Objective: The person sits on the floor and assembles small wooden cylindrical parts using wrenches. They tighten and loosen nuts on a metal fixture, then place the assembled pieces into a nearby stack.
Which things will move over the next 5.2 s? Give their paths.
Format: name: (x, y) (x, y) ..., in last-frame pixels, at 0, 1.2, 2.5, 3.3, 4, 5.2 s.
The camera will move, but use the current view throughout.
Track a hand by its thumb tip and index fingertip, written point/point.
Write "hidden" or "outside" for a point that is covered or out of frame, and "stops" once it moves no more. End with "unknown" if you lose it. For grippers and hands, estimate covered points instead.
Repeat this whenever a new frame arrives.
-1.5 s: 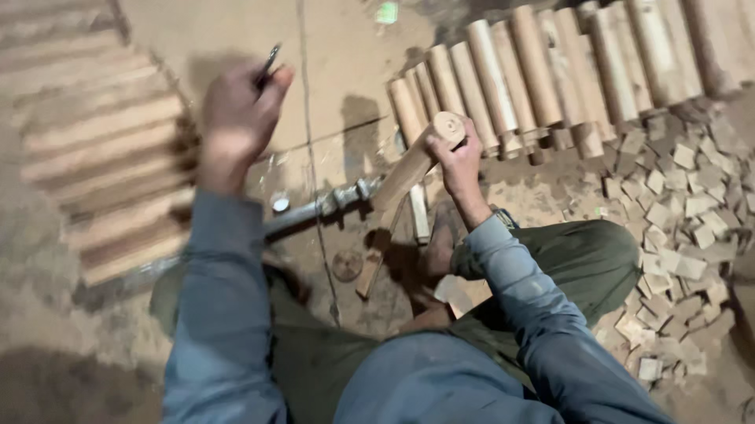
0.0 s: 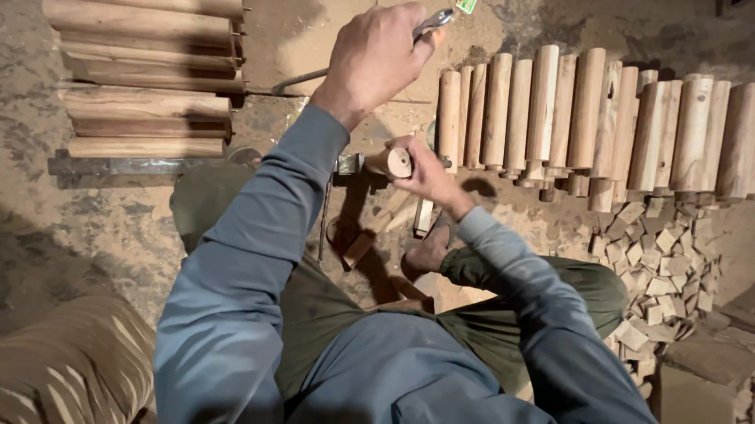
wooden cylinder with end hole: (389, 163) (404, 123) (404, 135) (404, 140) (386, 136) (386, 136)
short open-end wrench: (432, 24) (413, 113) (418, 123) (417, 125) (356, 208) (421, 181)
long ring wrench: (309, 78) hidden hidden hidden hidden (406, 280)
thin metal clamp handle: hidden (459, 92) (447, 112) (428, 119) stops
left hand: (435, 34)/(416, 33) (418, 120)/(406, 116) (420, 128)/(406, 127) (422, 126)/(414, 123) (363, 212)/(361, 223) (429, 189)/(428, 194)
right hand: (395, 182)/(395, 150) (438, 175)/(450, 172) (438, 117)/(439, 119) (466, 140)/(468, 134) (483, 251)/(485, 245) (547, 213)/(549, 202)

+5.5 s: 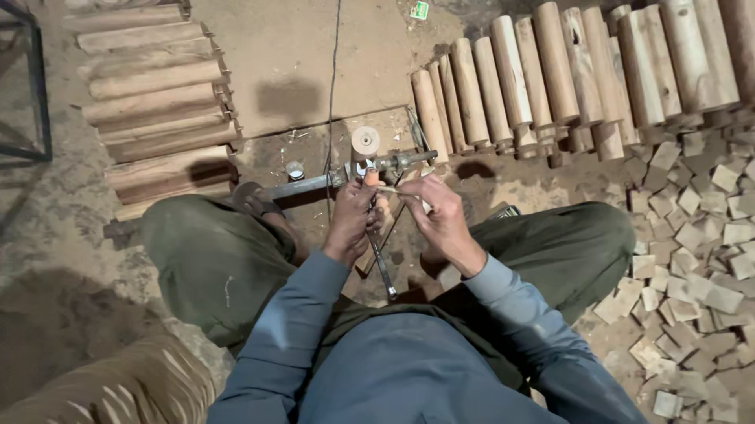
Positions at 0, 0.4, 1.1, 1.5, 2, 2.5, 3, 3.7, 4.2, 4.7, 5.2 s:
short open-end wrench: (363, 179) (364, 177) (368, 180) (353, 184) (348, 184) (354, 180) (365, 180) (361, 180) (373, 182) (372, 183) (366, 178)
long ring wrench: (379, 259) (374, 257) (372, 247) (353, 240) (362, 233) (371, 218) (393, 245) (400, 238) (394, 234) (391, 228) (399, 248)
left hand: (373, 181)/(376, 185) (377, 181)/(377, 185) (380, 184)/(384, 187) (361, 181)/(368, 185) (358, 177)/(366, 185) (363, 182)/(369, 185) (380, 184)/(381, 181) (380, 186)/(376, 182) (397, 192)/(392, 185) (397, 187)/(394, 184) (383, 184)/(382, 187)
right hand: (409, 197)/(404, 189) (400, 199)/(402, 194) (400, 193)/(404, 211) (364, 244)/(362, 232) (367, 244)/(366, 235) (380, 222)/(379, 218) (396, 207)/(400, 199) (394, 201)/(402, 196) (401, 189)/(401, 198) (407, 185)/(405, 200) (410, 197)/(402, 186)

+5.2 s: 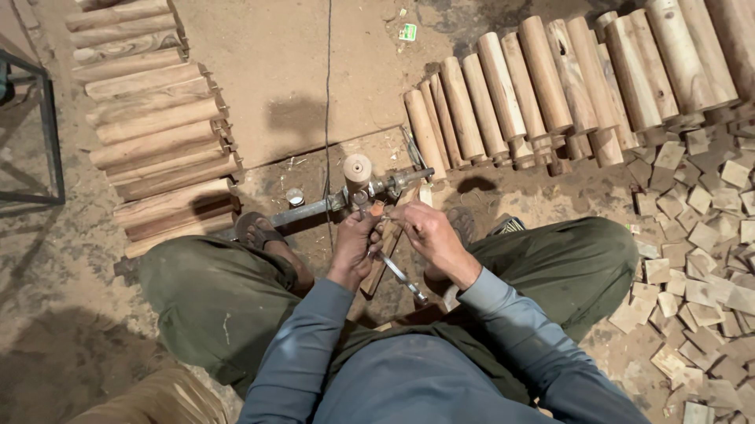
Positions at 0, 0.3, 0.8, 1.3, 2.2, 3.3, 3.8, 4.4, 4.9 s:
long ring wrench: (399, 272) (393, 260) (390, 259) (388, 257) (402, 272) (399, 269) (400, 268) (393, 262) (392, 268)
brass-colored threaded screw: (388, 214) (390, 215) (390, 215) (390, 214) (401, 205) (394, 209) (396, 207) (392, 218) (392, 225)
left hand: (377, 210)/(376, 214) (382, 216)/(378, 210) (379, 211)/(377, 209) (383, 210)/(380, 211) (385, 211)/(387, 207) (372, 207)/(384, 201) (369, 202)/(376, 215) stops
right hand: (402, 223)/(393, 213) (396, 215)/(402, 221) (394, 217)/(402, 216) (394, 219)/(398, 216) (408, 203)/(400, 212) (403, 208)/(401, 218) (403, 208)/(400, 218) (395, 220)/(394, 221) (388, 232)/(388, 217)

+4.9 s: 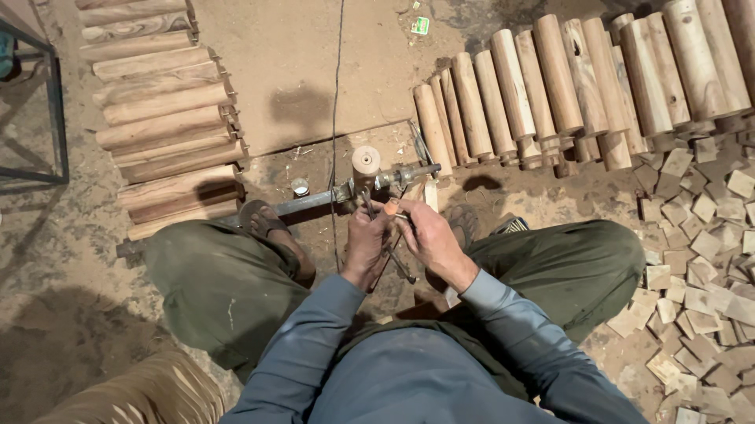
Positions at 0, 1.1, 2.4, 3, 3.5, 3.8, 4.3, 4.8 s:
short open-end wrench: (367, 201) (301, 226) (352, 246) (353, 246) (351, 244) (351, 245) (325, 239) (336, 231)
long ring wrench: (396, 259) (334, 267) hidden hidden hidden hidden hidden (362, 294)
brass-colored threaded screw: (400, 216) (313, 195) (303, 181) (302, 182) (308, 181) (316, 185) (304, 177) (371, 159)
left hand: (389, 206)/(385, 209) (315, 223)/(315, 231) (359, 239)/(358, 243) (358, 239)/(357, 242) (358, 238)/(357, 240) (356, 240)/(356, 242) (336, 237)/(337, 236) (334, 221)/(343, 230)
right hand: (396, 222)/(397, 207) (312, 196)/(306, 189) (309, 183)/(304, 180) (308, 182)/(304, 182) (314, 182)/(314, 177) (324, 181)/(326, 179) (305, 172)/(304, 171) (382, 156)/(375, 147)

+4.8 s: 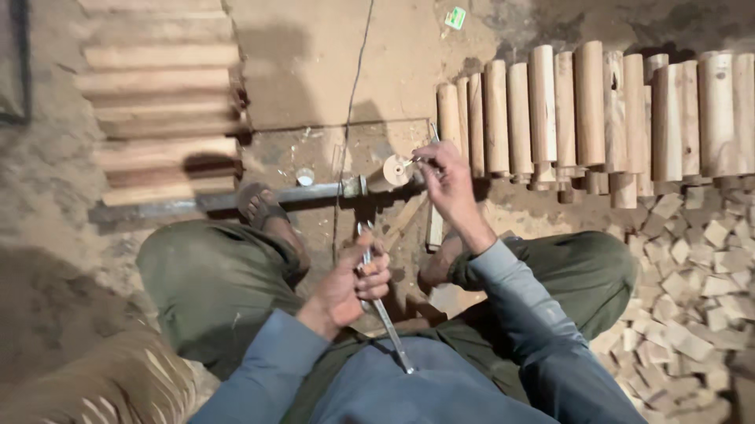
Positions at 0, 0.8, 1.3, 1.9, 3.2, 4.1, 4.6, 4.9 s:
short open-end wrench: (365, 245) (376, 169) (376, 153) (375, 149) (345, 145) (340, 163) (347, 157) (349, 153)
long ring wrench: (388, 324) hidden hidden hidden (367, 198) (365, 222) (369, 214) (367, 212)
brass-colored threaded screw: (408, 163) (420, 187) (412, 154) (410, 134) (405, 166) stops
long flat wooden stick: (399, 224) (399, 224) (399, 224) (392, 227) (571, 191) (441, 170) (444, 195) (416, 182)
left hand: (364, 234)/(372, 245) (396, 180)/(393, 162) (402, 166)/(393, 161) (393, 160)/(393, 152) (372, 155)/(366, 139) (357, 156)/(355, 159) (358, 146)/(368, 146) (357, 148)/(370, 146)
right hand: (421, 162)/(417, 152) (412, 179)/(408, 166) (422, 179)/(420, 188) (380, 227)/(389, 224) (505, 267)/(583, 245) (422, 225)/(456, 182) (432, 225)/(467, 201) (414, 230)/(448, 197)

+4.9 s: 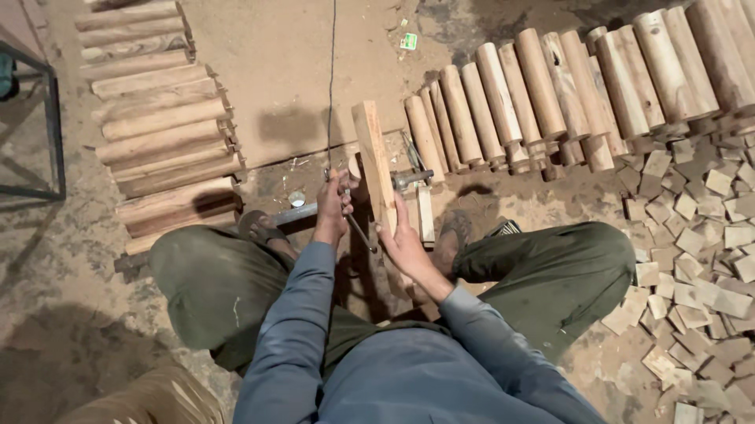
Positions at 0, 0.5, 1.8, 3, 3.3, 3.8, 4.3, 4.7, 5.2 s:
short open-end wrench: (330, 179) (330, 182) (358, 216) (360, 191) (361, 190) (359, 189) (350, 208) (368, 202) (368, 217)
long ring wrench: (356, 226) (357, 229) (388, 220) (388, 182) (410, 173) (394, 193) (399, 200) (400, 202) (394, 202)
brass-colored threaded screw: (356, 166) (356, 166) (356, 166) (356, 166) (356, 166) (347, 170) (352, 171) (374, 167) (377, 160)
long flat wooden stick: (379, 183) (365, 164) (406, 264) stops
left hand: (335, 172)/(348, 170) (341, 176)/(346, 171) (354, 184)/(364, 180) (364, 194)/(367, 177) (367, 194)/(370, 183) (366, 191)/(372, 181) (357, 189)/(370, 185) (372, 178)/(381, 187) (367, 178)/(376, 187)
right hand: (387, 224)/(410, 190) (382, 215)/(397, 181) (396, 229)/(393, 238) (379, 180)/(383, 182) (367, 178)/(371, 176) (375, 183)/(371, 178) (420, 208)/(406, 202) (423, 214)/(412, 207) (412, 218)/(406, 212)

